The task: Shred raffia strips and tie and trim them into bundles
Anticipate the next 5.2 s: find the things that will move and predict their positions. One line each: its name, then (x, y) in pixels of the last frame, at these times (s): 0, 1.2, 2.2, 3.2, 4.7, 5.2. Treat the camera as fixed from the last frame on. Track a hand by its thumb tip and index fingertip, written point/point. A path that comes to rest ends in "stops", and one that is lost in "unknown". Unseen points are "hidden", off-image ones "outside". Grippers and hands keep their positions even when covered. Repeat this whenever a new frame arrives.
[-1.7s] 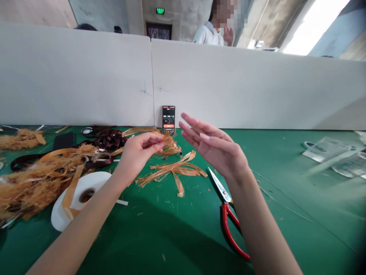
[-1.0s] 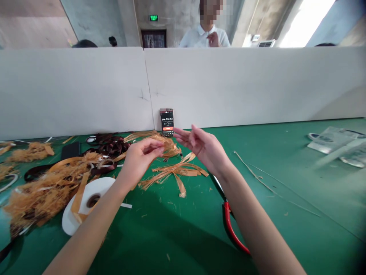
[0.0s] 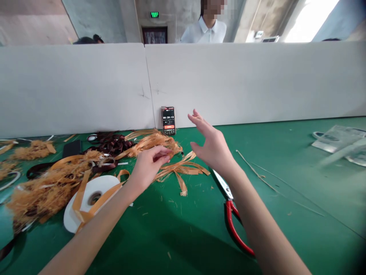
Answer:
tan raffia strip: (170, 153) (166, 149) (166, 145) (169, 143) (151, 113) (149, 112)
left hand: (170, 156)/(172, 153) (166, 153)/(164, 148) (164, 149)/(164, 145) (166, 147)/(168, 144) (169, 146)/(155, 118) (162, 145)/(152, 116)
right hand: (192, 142)/(184, 118) (188, 149)/(204, 160) (183, 160)/(188, 167) (194, 122)/(191, 142) (174, 166)/(158, 139) (184, 147)/(179, 144)

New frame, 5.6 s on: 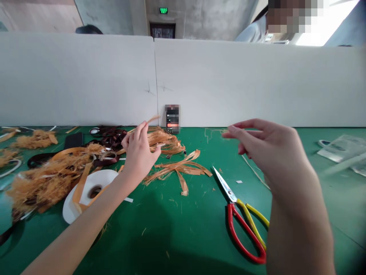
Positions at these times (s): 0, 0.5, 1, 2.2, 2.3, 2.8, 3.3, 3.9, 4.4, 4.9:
tan raffia strip: (150, 121) (162, 115) (156, 115) (179, 143) (179, 141) (180, 144) (175, 150) (181, 162) (185, 162) (179, 156)
left hand: (157, 145)/(152, 122) (189, 152)/(164, 118) (176, 146)/(156, 119) (175, 150)/(179, 148) (174, 148)/(177, 147) (176, 152)/(176, 151) (173, 152)/(173, 149) (179, 166)/(180, 165) (180, 173)/(189, 162) (168, 166)/(178, 165)
right hand: (227, 129)/(229, 132) (189, 155)/(184, 143) (189, 168)/(176, 160) (175, 152)/(179, 137) (181, 152)/(181, 154) (207, 126)/(207, 133) (194, 154)/(196, 150) (201, 143)/(193, 115) (197, 131)/(194, 142) (207, 118)/(196, 149)

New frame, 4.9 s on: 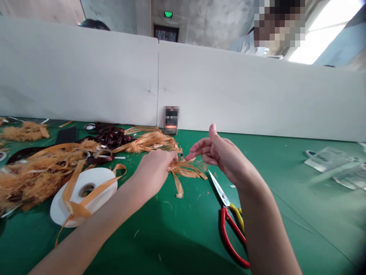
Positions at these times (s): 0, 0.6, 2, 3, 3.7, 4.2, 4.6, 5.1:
tan raffia strip: (176, 158) (163, 145) (169, 153) (165, 152) (174, 158) (168, 166) (165, 153) (175, 147)
left hand: (166, 167)/(175, 166) (157, 151)/(162, 147) (165, 159)/(169, 156) (161, 159)/(164, 155) (172, 162)/(174, 160) (169, 168)/(167, 166) (165, 151)/(164, 153) (173, 149)/(175, 153)
right hand: (207, 122)/(195, 152) (193, 147)/(202, 164) (221, 121)/(191, 160) (224, 124)/(210, 136) (230, 114)/(198, 123) (200, 129)/(197, 147) (205, 133)/(187, 166) (202, 144)/(191, 117)

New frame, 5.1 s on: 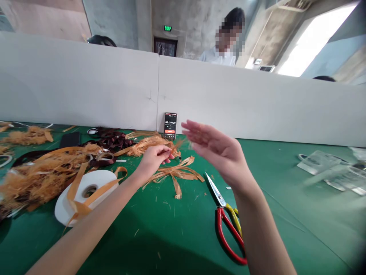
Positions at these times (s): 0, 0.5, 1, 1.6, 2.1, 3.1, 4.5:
tan raffia strip: (173, 150) (174, 151) (171, 152) (171, 149) (167, 148) (170, 149) (166, 166)
left hand: (172, 152)/(173, 155) (171, 153)/(173, 157) (165, 151)/(169, 156) (164, 150)/(169, 154) (160, 148)/(164, 151) (159, 153)/(165, 155) (154, 167)/(164, 173)
right hand: (196, 145)/(186, 122) (199, 131)/(200, 148) (202, 136)/(199, 152) (193, 154)/(195, 118) (198, 151)/(183, 162) (214, 122)/(219, 143) (209, 126)/(208, 145)

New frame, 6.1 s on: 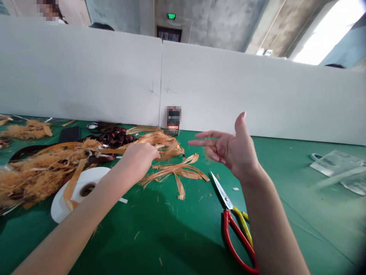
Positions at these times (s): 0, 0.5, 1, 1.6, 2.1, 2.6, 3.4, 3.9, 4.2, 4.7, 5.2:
tan raffia strip: (161, 154) (166, 157) (168, 162) (163, 147) (169, 166) (168, 161) (166, 169) (165, 158) (165, 152) (168, 157) hidden
left hand: (147, 159)/(159, 161) (153, 163)/(164, 168) (152, 163)/(163, 170) (142, 152)/(155, 152) (154, 166)/(162, 173) (152, 163)/(164, 166) (154, 165)/(165, 171) unknown
right hand: (236, 110)/(197, 138) (220, 121)/(193, 117) (199, 132)/(205, 144) (217, 123)/(194, 158) (201, 135)/(187, 116) (216, 119)/(212, 142) (209, 143)/(204, 111) (248, 109)/(217, 136) (217, 123)/(190, 169) (202, 138)/(200, 109) (241, 112)/(212, 140)

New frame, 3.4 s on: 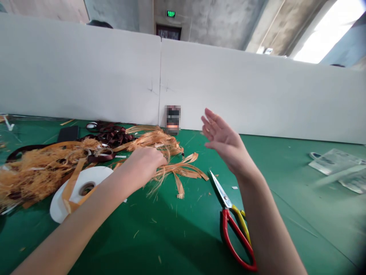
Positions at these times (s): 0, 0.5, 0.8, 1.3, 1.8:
tan raffia strip: (165, 168) (164, 157) (164, 151) (167, 156) hidden
right hand: (208, 142)/(203, 110) (247, 108)/(216, 135) (217, 122)/(189, 168) (202, 137)/(199, 108) (241, 110)/(212, 139)

